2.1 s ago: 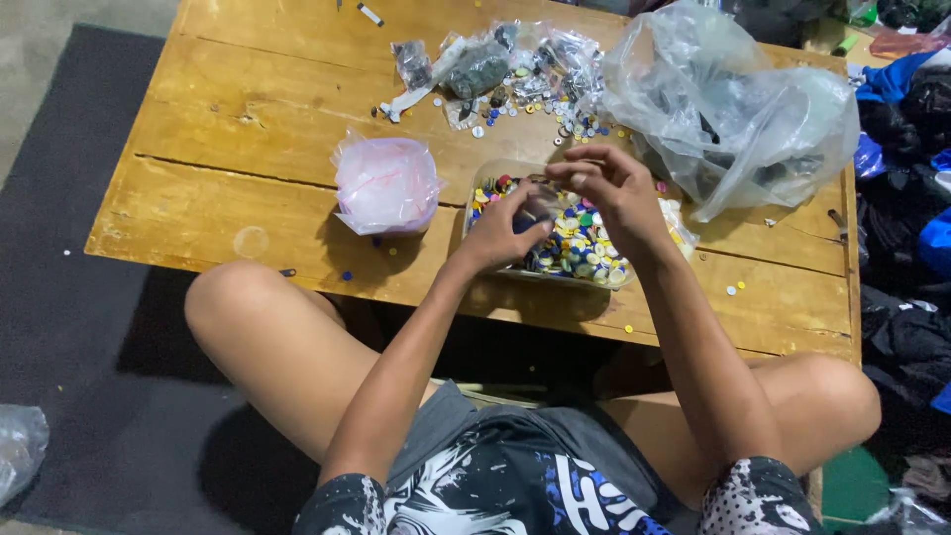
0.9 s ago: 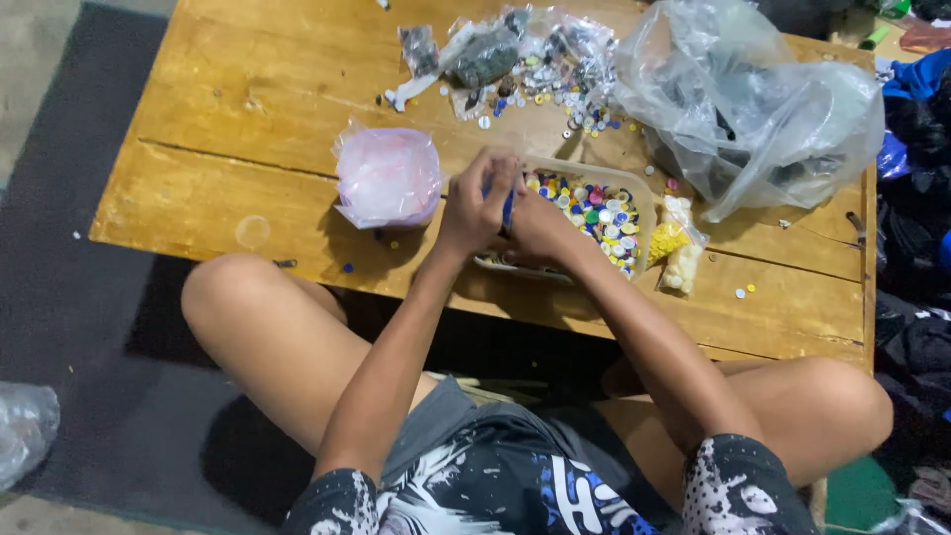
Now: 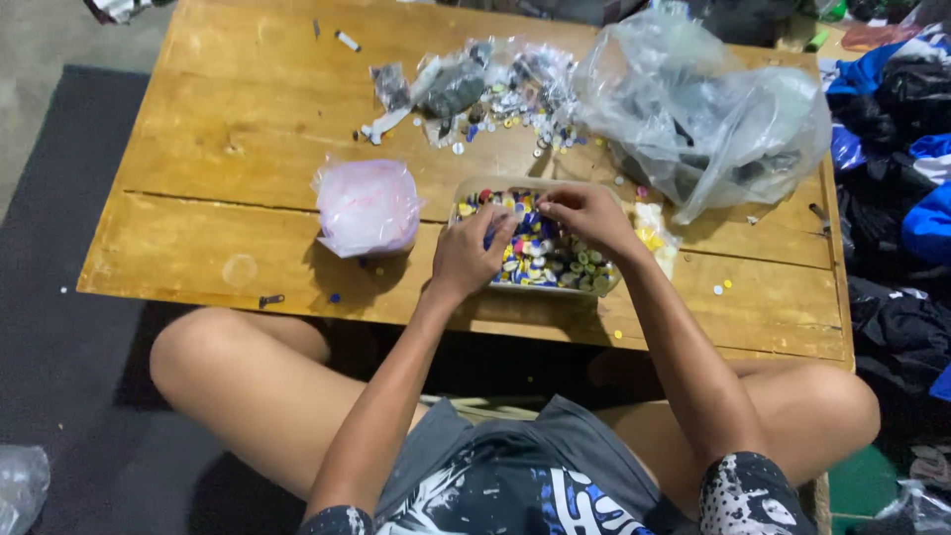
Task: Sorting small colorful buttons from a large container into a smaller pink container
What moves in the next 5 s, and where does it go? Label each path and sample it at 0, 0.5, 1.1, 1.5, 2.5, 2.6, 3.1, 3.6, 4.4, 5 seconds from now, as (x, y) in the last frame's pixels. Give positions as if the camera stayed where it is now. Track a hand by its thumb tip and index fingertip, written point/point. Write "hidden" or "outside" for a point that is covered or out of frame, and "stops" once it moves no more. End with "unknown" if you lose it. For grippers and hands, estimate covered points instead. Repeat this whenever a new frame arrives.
small clear bag of blue buttons: (496, 230) (493, 230) (507, 238) (516, 246) stops
left hand: (517, 222)/(511, 221) (514, 219)/(509, 220) (522, 234)/(512, 231) (525, 249)/(512, 244) (532, 267)/(513, 239) (533, 267)/(516, 241) (532, 267)/(522, 241) (528, 268)/(520, 238) (529, 265)/(522, 234) (532, 262)/(523, 235)
right hand: (539, 210)/(538, 204) (567, 211)/(553, 197) (554, 227)/(550, 214) (537, 228)/(538, 217) (539, 233)/(532, 223) (542, 232)/(534, 221) (547, 241)/(546, 228) (537, 240)/(538, 227) (543, 222)/(543, 216) (542, 231)/(534, 218)

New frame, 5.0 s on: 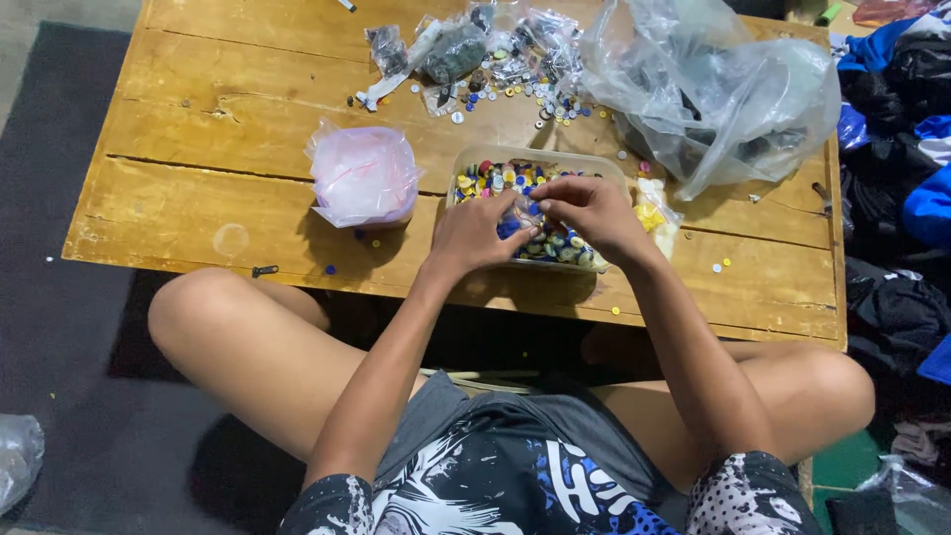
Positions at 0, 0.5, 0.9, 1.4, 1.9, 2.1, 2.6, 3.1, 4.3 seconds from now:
left hand: (532, 237)/(523, 209) (527, 223)/(519, 194) (531, 223)/(524, 197) (529, 224)/(522, 199) (529, 226)/(520, 201) (530, 226)/(521, 202) (530, 228)/(519, 204) (528, 230)/(518, 201) (543, 218)/(523, 201)
right hand: (543, 206)/(535, 192) (571, 200)/(556, 178) (568, 192)/(560, 180) (572, 205)/(561, 185) (560, 205)/(550, 185) (556, 201)/(549, 190) (555, 187)/(547, 188) (553, 195)/(549, 185) (560, 188)/(548, 134)

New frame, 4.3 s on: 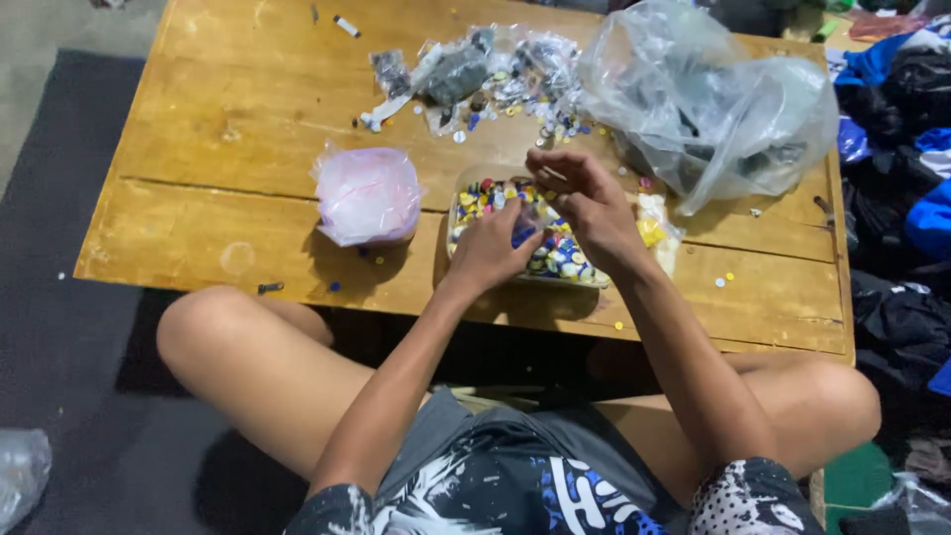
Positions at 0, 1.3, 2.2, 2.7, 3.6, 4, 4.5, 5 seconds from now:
small clear bag of blue buttons: (526, 223) (498, 210) (488, 210) (492, 211) (516, 224) (494, 208) (498, 210) (514, 222)
left hand: (544, 235)/(524, 219) (517, 214)/(510, 188) (508, 196)/(509, 200) (516, 205)/(512, 198) (530, 238)/(535, 214) (521, 200)/(510, 199) (522, 202)/(512, 204) (526, 232)/(524, 215)
right hand: (560, 207)/(546, 155) (533, 221)/(534, 203) (565, 211)/(550, 199) (542, 231)/(538, 219) (541, 197)/(531, 183) (533, 230)/(525, 223) (543, 218)/(538, 207) (539, 202)/(537, 184)

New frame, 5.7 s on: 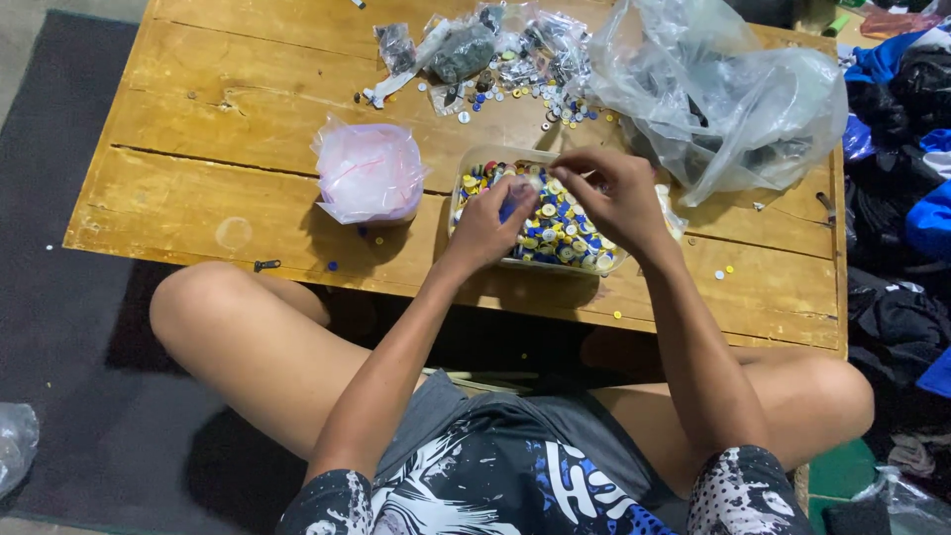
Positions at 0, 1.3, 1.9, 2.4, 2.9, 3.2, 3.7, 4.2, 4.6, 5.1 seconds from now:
left hand: (538, 204)/(532, 196) (524, 187)/(522, 184) (541, 220)/(536, 202) (553, 219)/(538, 209) (536, 200)/(537, 204) stops
right hand: (556, 172)/(550, 159) (562, 189)/(554, 182) (561, 182)/(553, 163) (553, 200)/(533, 194) (596, 182)/(581, 171) (602, 203)/(594, 195) (575, 212)/(561, 205) (572, 200)/(556, 190) (568, 197)/(562, 179) (585, 187)/(570, 175)

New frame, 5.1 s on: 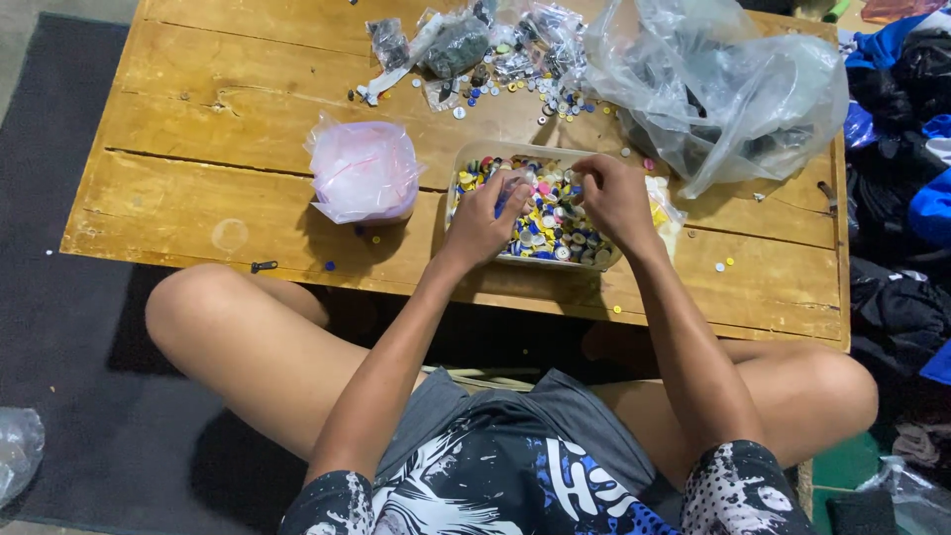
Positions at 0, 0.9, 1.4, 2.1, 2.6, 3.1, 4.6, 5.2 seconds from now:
small clear bag of blue buttons: (510, 193) (512, 194) (511, 195) (521, 204) (499, 184) (502, 186) (509, 193) (527, 218)
left hand: (531, 189)/(530, 189) (533, 192)/(531, 193) (530, 189)/(529, 190) (534, 225)/(534, 182) (520, 195)/(508, 142) (523, 194)/(511, 143) (530, 202)/(521, 158) (547, 225)/(547, 205)
right hand: (582, 180)/(567, 168) (550, 218)/(539, 205) (559, 199)/(552, 187) (556, 164)/(551, 156) (536, 232)/(537, 216) (536, 234)/(544, 216) (557, 201)/(545, 192) (558, 205)/(551, 188)

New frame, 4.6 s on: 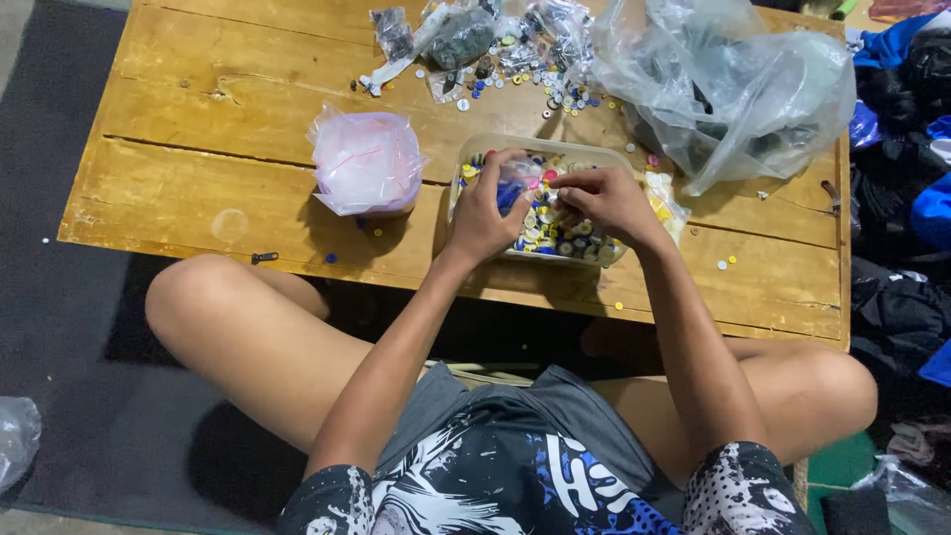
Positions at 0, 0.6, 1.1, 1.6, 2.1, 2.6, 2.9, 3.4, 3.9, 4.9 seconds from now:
small clear bag of blue buttons: (514, 187) (533, 212) (532, 208) (531, 207) (489, 172) (488, 165) (480, 173) (483, 173) (486, 174) (491, 174)
left hand: (536, 196)/(527, 152) (553, 220)/(552, 200) (545, 233)/(545, 197) (543, 226)/(542, 199) (518, 174)/(493, 147) (503, 170)/(488, 140) (508, 165)/(495, 155) (509, 165)/(499, 160) (510, 168)/(499, 160) (519, 169)/(506, 161)
right hand: (563, 196)/(550, 186) (563, 200)/(557, 183) (557, 196)/(547, 183) (564, 188)/(550, 166) (577, 189)/(582, 173) (520, 219)/(512, 193) (540, 198)/(534, 185) (562, 187)/(550, 178) (581, 181)/(556, 162) (546, 193)/(546, 182)

